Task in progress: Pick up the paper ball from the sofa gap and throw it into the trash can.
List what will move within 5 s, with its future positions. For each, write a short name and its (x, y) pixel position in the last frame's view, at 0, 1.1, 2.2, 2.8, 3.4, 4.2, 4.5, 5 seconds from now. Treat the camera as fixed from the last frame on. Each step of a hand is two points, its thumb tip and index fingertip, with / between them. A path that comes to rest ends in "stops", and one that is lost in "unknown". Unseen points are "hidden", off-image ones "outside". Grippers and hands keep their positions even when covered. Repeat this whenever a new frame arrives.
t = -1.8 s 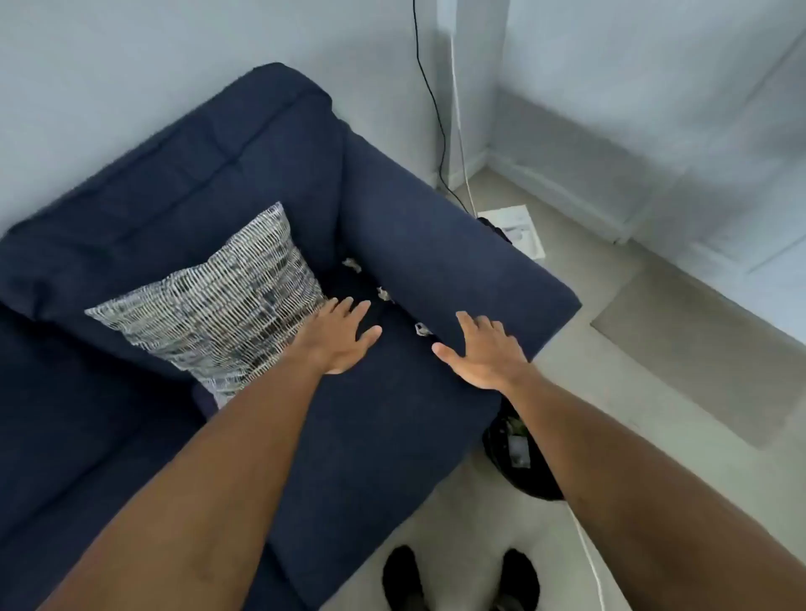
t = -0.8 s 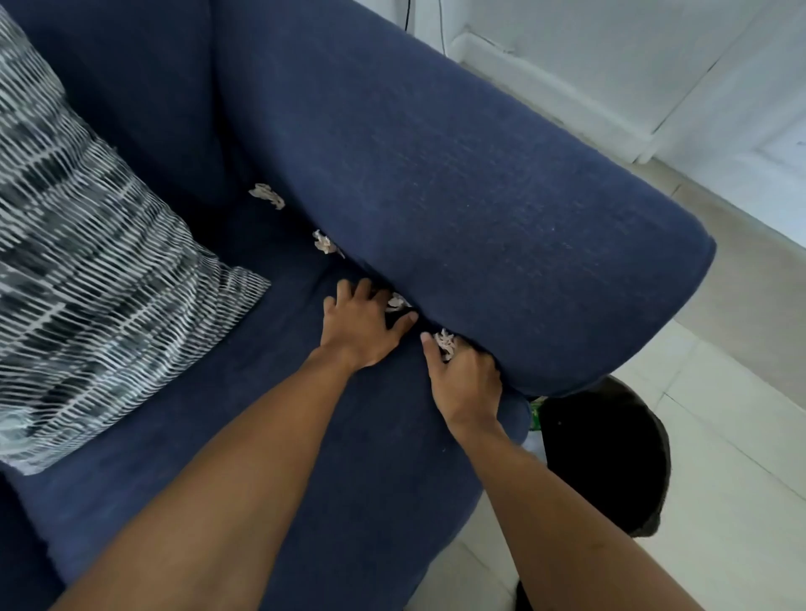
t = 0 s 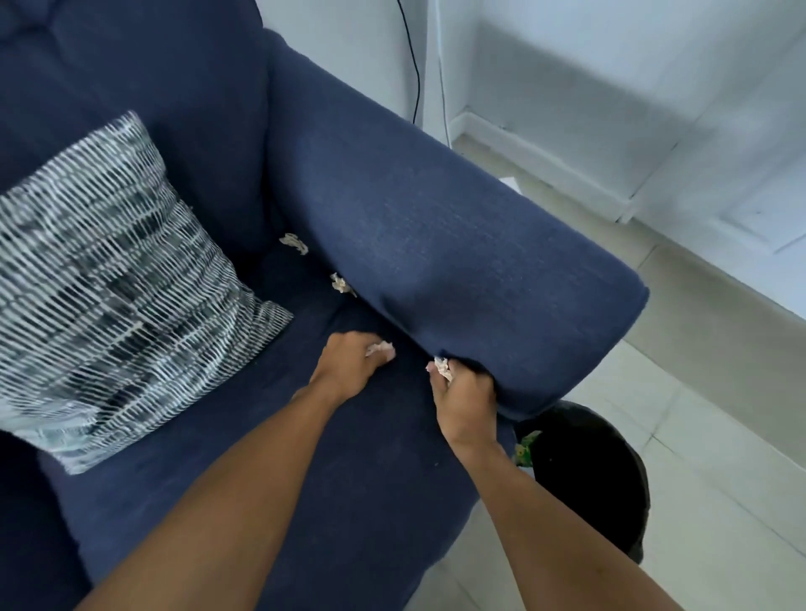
crumpled white paper ball: (442, 368) outside (725, 476) (622, 486) hidden hidden hidden hidden
crumpled white paper ball: (379, 349) (683, 196) (653, 455) (592, 454) (624, 510) hidden hidden hidden
left hand: (391, 351)/(386, 359) (665, 213)/(636, 241) (655, 460)/(635, 456) (598, 459)/(588, 458) (634, 482)/(597, 412) (694, 393)/(644, 314) (601, 325)/(546, 230) (152, 327)/(116, 227)
right hand: (434, 364)/(443, 378) outside (711, 477)/(724, 497) (631, 482)/(648, 459) (654, 478)/(669, 455) (749, 393)/(751, 336) (693, 308)/(697, 245) (285, 278)/(369, 179)

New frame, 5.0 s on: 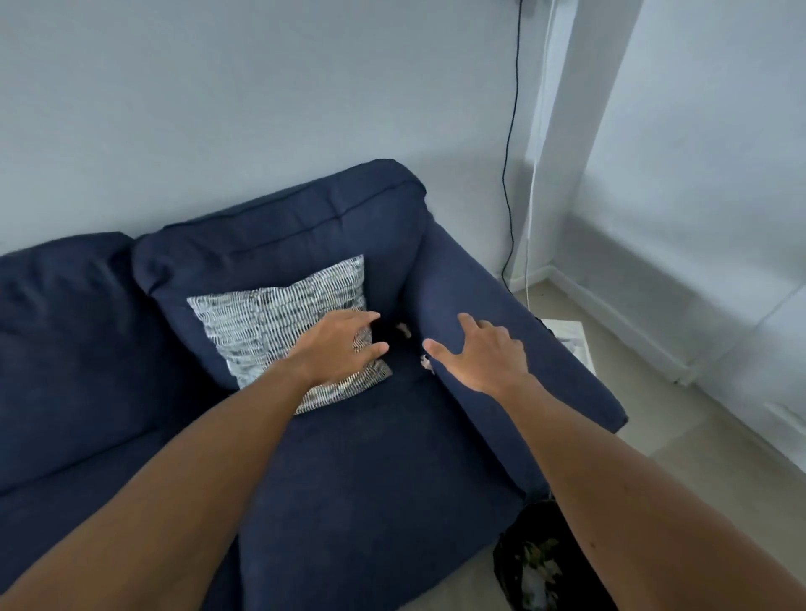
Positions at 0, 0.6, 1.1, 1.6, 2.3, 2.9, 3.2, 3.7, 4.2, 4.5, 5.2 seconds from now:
crumpled white paper ball: (427, 364) (427, 364) (427, 364) (427, 364) (423, 360) (422, 354) (424, 343) (465, 332) (584, 347) (686, 395) (802, 514)
crumpled white paper ball: (403, 330) (403, 330) (403, 330) (403, 330) (407, 331) (402, 331) (400, 324) (415, 307) (506, 318) (583, 348) (663, 450)
left hand: (385, 345)/(375, 311) (371, 342)/(360, 314) (389, 330)/(381, 316) (407, 332)/(403, 321) (406, 334)/(407, 331) (395, 334)/(400, 335) (399, 327)/(403, 327) (416, 308)/(418, 309) (504, 319)/(507, 323) (578, 348)/(581, 351) (662, 451)/(661, 446)
right hand: (429, 341)/(463, 315) (407, 345)/(437, 324) (403, 344)/(428, 339) (410, 358)/(429, 360) (417, 352)/(421, 361) (420, 347)/(420, 356) (422, 338)/(423, 347) (465, 326)/(466, 339) (583, 343)/(586, 365) (684, 387)/(683, 402) (796, 506)/(795, 523)

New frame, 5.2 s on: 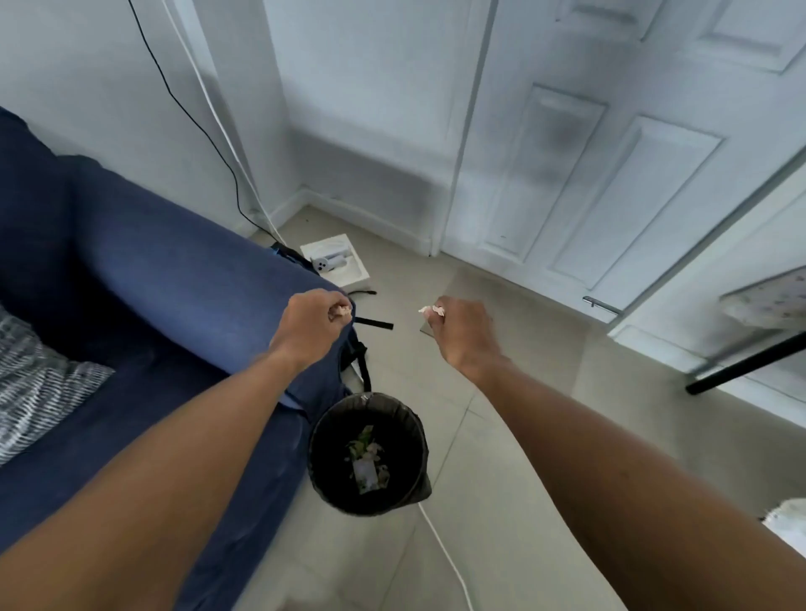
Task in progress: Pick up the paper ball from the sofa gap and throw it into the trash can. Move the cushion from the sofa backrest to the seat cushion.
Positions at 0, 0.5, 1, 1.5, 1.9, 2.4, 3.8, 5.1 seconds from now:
crumpled white paper ball: (435, 310) (407, 369) (384, 390) (365, 453) hidden hidden hidden hidden
crumpled white paper ball: (341, 311) (331, 372) (308, 390) (307, 387) (314, 384) (340, 461) hidden hidden
left hand: (344, 313)/(345, 308) (335, 375)/(336, 372) (313, 391)/(315, 388) (313, 390)/(315, 386) (328, 389)/(324, 378) (336, 393)/(316, 359) outside outside
right hand: (429, 307)/(436, 319) (402, 365)/(411, 373) (380, 386)/(391, 397) (372, 385)/(395, 370) (377, 381)/(399, 370) (380, 379)/(401, 366) outside/(7, 255) outside

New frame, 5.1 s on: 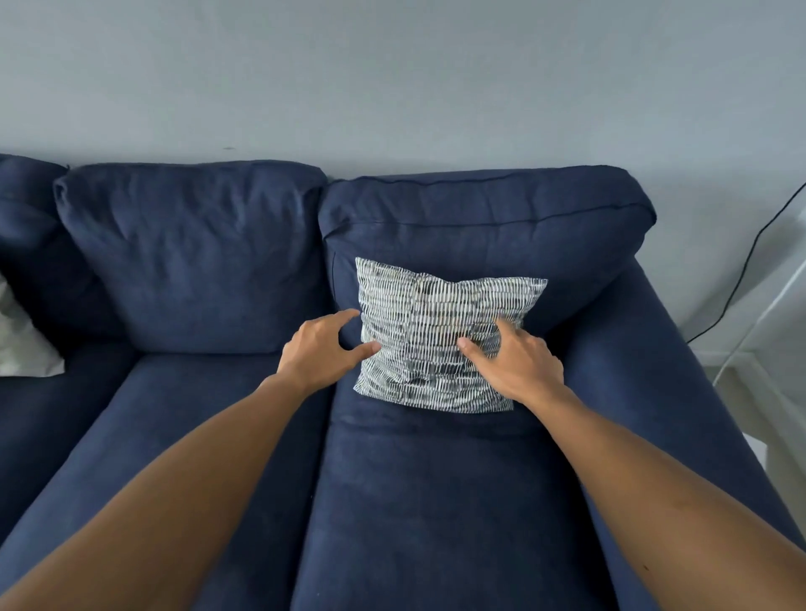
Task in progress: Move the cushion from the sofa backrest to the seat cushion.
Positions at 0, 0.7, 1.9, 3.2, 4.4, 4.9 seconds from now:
black and white patterned cushion: (441, 338) (438, 337) (444, 381) (436, 504) (435, 493) (435, 493)
left hand: (382, 343)/(355, 309) (422, 345)/(376, 314) (427, 356)/(380, 339) (404, 472)/(360, 456) (400, 397)/(364, 360) (406, 340)/(371, 300)
right hand: (462, 339)/(502, 318) (475, 352)/(519, 334) (489, 364)/(522, 355) (486, 483)/(520, 478) (480, 394)/(510, 376) (477, 332)/(508, 306)

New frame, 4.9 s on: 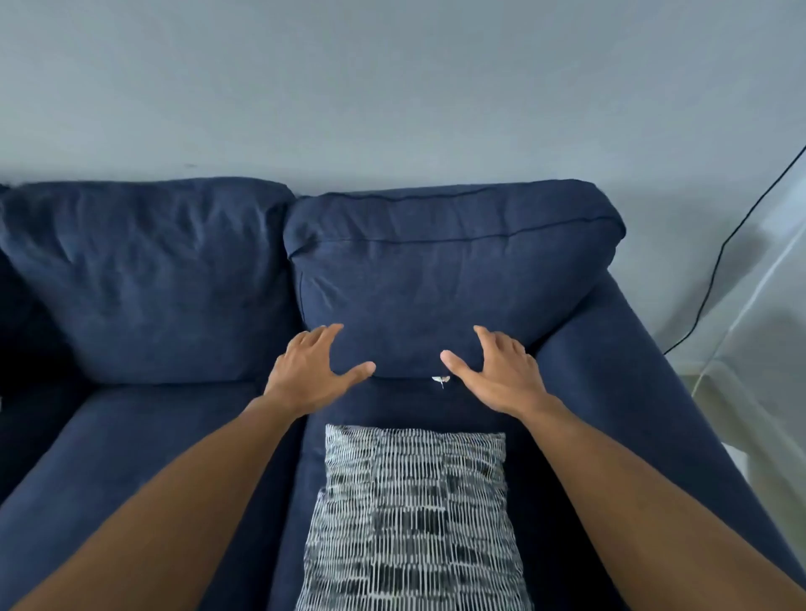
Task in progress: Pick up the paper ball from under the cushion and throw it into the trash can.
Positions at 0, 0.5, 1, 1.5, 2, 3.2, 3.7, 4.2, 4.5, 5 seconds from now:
crumpled white paper ball: (441, 379) (441, 379) (441, 379) (441, 379) (441, 379) (448, 373) (473, 374) (526, 411) (583, 475) outside
crumpled white paper ball: (364, 377) (364, 377) (364, 377) (364, 377) (364, 377) (361, 370) (369, 372) (384, 397) (417, 423) (553, 493)
left hand: (372, 365)/(336, 323) (374, 353)/(340, 311) (385, 362)/(350, 328) (388, 392)/(366, 367) (379, 385)/(363, 375) (358, 369)/(355, 378) (365, 373)/(359, 383) (378, 403)/(369, 411) (412, 426)/(398, 432) (548, 496)/(531, 497)
right hand: (447, 354)/(480, 326) (443, 345)/(473, 316) (443, 358)/(467, 334) (433, 392)/(455, 377) (428, 383)/(450, 377) (446, 375)/(451, 379) (468, 375)/(473, 377) (518, 414)/(525, 420) (573, 472)/(589, 508) (730, 609)/outside

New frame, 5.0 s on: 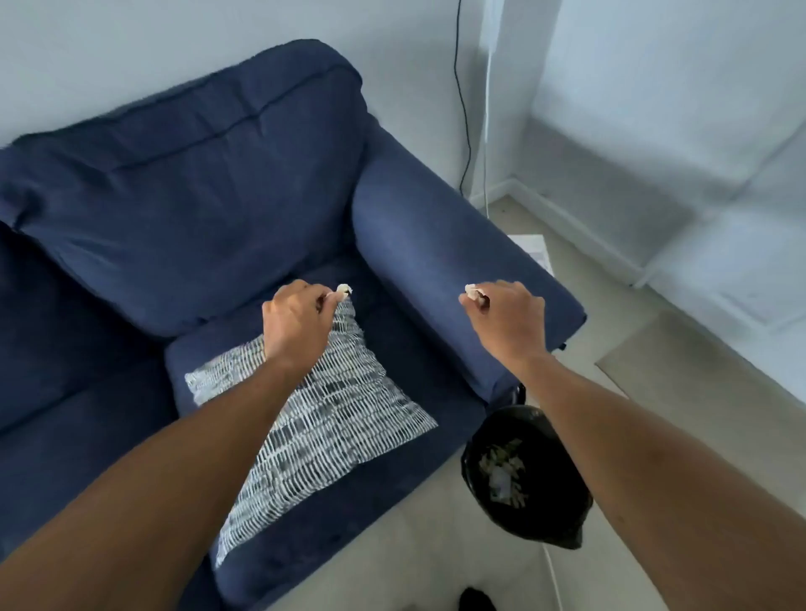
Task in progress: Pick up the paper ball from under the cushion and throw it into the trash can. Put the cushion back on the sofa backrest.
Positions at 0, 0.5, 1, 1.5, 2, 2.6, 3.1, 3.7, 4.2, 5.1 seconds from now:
crumpled white paper ball: (475, 292) (625, 356) (620, 411) (586, 443) hidden hidden hidden hidden hidden hidden
crumpled white paper ball: (343, 291) (502, 326) (533, 379) (512, 409) (513, 411) hidden hidden hidden hidden hidden
left hand: (336, 293)/(330, 303) (498, 326)/(483, 336) (532, 378)/(519, 385) (510, 409)/(499, 414) (510, 411)/(498, 417) (536, 428)/(505, 388) (522, 411)/(491, 376) (432, 333)/(394, 300) (251, 339)/(207, 320) (230, 403)/(189, 404)
right hand: (469, 294)/(473, 300) (620, 355)/(622, 358) (616, 413)/(618, 413) (579, 443)/(586, 449) (570, 447)/(591, 431) (578, 446)/(598, 429) (573, 423)/(594, 407) (516, 316)/(546, 289) (343, 297)/(376, 261) (304, 358)/(341, 326)

